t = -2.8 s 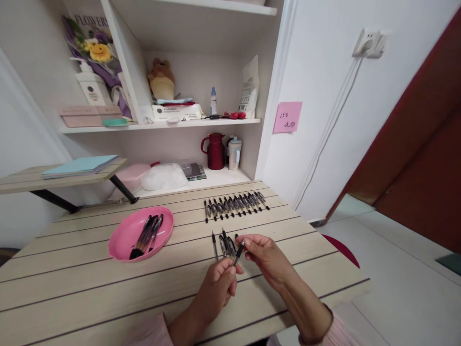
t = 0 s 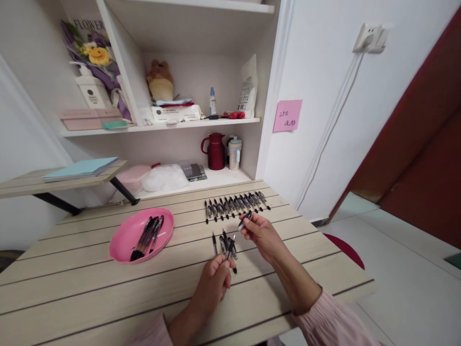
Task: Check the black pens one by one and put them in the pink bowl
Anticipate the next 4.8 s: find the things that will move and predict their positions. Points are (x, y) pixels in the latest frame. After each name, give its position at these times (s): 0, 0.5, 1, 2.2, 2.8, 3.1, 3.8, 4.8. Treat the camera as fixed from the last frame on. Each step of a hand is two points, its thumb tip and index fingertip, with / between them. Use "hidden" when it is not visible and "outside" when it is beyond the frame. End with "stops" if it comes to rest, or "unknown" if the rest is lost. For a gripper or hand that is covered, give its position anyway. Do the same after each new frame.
black pen: (227, 243) (227, 243) hidden (229, 253) (209, 251) (214, 251) (231, 259) (230, 258)
clear and black pen cap: (244, 221) (235, 234) (232, 238) hidden hidden hidden hidden hidden
left hand: (231, 262)/(233, 267) (230, 263)/(233, 268) (231, 263)/(234, 269) (194, 245)/(198, 244) (213, 251)/(217, 255) (216, 256)/(220, 261) (229, 270)/(232, 277) (229, 269)/(234, 271)
right hand: (244, 220)/(242, 219) (231, 237)/(235, 241) (227, 240)/(233, 247) (235, 266)/(238, 270) (248, 257)/(243, 247) (239, 260)/(236, 240) (245, 237)/(245, 238) (238, 245)/(237, 245)

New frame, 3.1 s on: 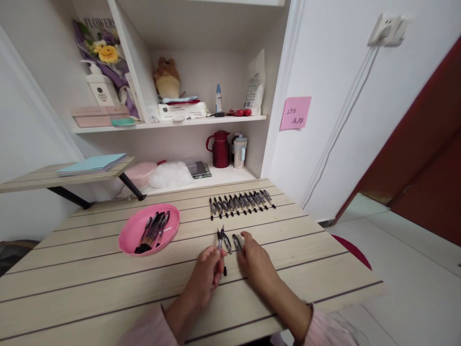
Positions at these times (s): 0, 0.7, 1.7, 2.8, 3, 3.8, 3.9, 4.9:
black pen: (220, 246) (236, 255) (236, 253) (236, 255) (236, 255) (235, 254) (235, 254) (222, 246)
clear and black pen cap: (237, 243) (237, 243) (237, 243) (237, 243) (237, 243) (237, 243) (237, 243) (240, 232)
left hand: (222, 251)/(225, 256) (234, 266)/(237, 272) (235, 264)/(239, 267) (235, 266)/(239, 269) (235, 266)/(239, 269) (234, 266)/(238, 271) (233, 265)/(237, 270) (224, 254)/(227, 256)
right hand: (244, 256)/(241, 237) (251, 234)/(250, 234) (244, 241)/(242, 241) (244, 240)/(246, 244) (243, 242)/(241, 242) (241, 240)/(249, 246) (241, 240)/(243, 242) (240, 238)/(239, 231)

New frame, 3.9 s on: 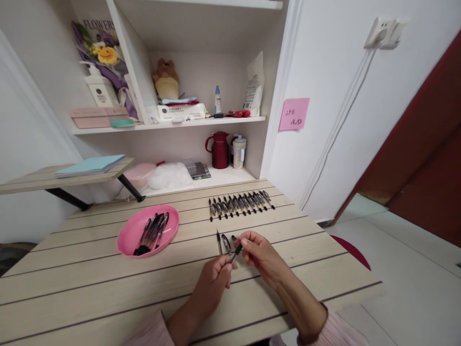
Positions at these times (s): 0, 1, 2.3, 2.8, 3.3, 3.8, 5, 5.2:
black pen: (234, 256) (221, 247) (226, 248) (150, 227) hidden hidden hidden hidden
black pen: (220, 246) (220, 246) (220, 246) (220, 246) (220, 246) (208, 255) (211, 260) (211, 261)
left hand: (233, 267)/(237, 271) (224, 255)/(226, 257) (225, 260)/(230, 263) (150, 229)/(152, 232) (165, 229)/(166, 231) (212, 248)/(214, 252) (222, 262)/(227, 269) (223, 262)/(227, 270)
right hand: (241, 241)/(242, 243) (239, 239)/(239, 232) (227, 239)/(229, 245) (240, 248)/(245, 256) (238, 252)/(243, 262) (220, 269)/(222, 271) (234, 236)/(236, 236) (230, 239)/(232, 239)

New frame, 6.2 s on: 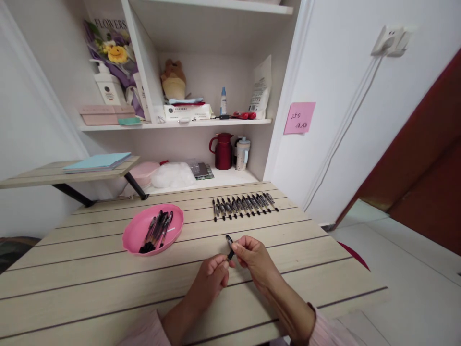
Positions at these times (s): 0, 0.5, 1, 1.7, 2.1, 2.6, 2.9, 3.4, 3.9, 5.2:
black pen: (229, 258) (231, 256) (232, 257) (230, 257) (222, 254) (217, 249) (220, 247) (220, 246) (216, 243) hidden
clear and black pen cap: (229, 240) (229, 240) (229, 240) (229, 240) (229, 240) (229, 226) (228, 224) (223, 236) (218, 230) hidden
left hand: (231, 263)/(234, 269) (230, 261)/(232, 270) (231, 262)/(234, 269) (230, 261)/(232, 269) (226, 256)/(228, 261) (221, 254)/(225, 256) (222, 254)/(225, 256) (220, 256)/(224, 260) (216, 248)/(220, 251) (200, 232)/(202, 230)
right hand: (233, 244)/(238, 252) (233, 245)/(233, 244) (232, 246)/(237, 248) (232, 243)/(236, 246) (232, 235)/(235, 234) (230, 223)/(231, 226) (229, 220)/(233, 219) (221, 236)/(220, 236) (227, 233)/(222, 234) (212, 222)/(216, 223)

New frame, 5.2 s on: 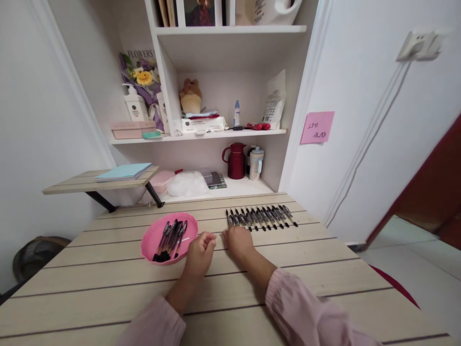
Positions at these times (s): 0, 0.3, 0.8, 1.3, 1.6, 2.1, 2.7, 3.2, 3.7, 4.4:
black pen: (228, 219) (224, 220) (208, 240) (208, 234) (210, 235) (227, 242) stops
left hand: (216, 243)/(217, 241) (218, 244)/(217, 242) (214, 243)/(214, 238) (212, 242)/(214, 238) (213, 243)/(215, 239) (227, 252)/(232, 253) stops
right hand: (226, 234)/(230, 235) (229, 234)/(228, 234) (226, 230)/(230, 234) (231, 225)/(234, 225) (235, 229)/(236, 228) (240, 223)/(240, 227) (234, 229)/(236, 234) (236, 232)/(233, 232) stops

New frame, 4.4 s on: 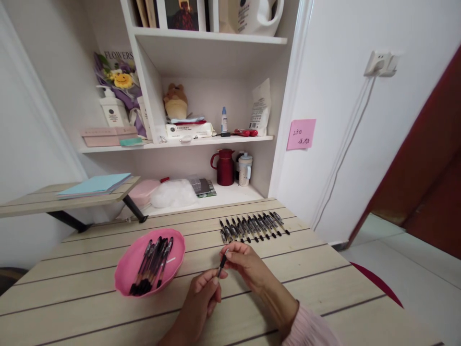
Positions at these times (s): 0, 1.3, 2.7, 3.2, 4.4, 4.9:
black pen: (220, 269) (206, 256) (218, 265) (215, 267) (176, 248) (150, 258)
clear and black pen cap: (223, 235) hidden (229, 239) (221, 254) (183, 234) hidden
left hand: (221, 279)/(224, 278) (207, 266)/(210, 264) (217, 278)/(221, 276) (215, 278)/(220, 279) (173, 256)/(177, 248) (149, 259)/(148, 262)
right hand: (226, 255)/(224, 253) (220, 238)/(217, 232) (225, 244)/(224, 241) (216, 255)/(219, 260) (229, 241)/(226, 250) (230, 249)/(231, 250)

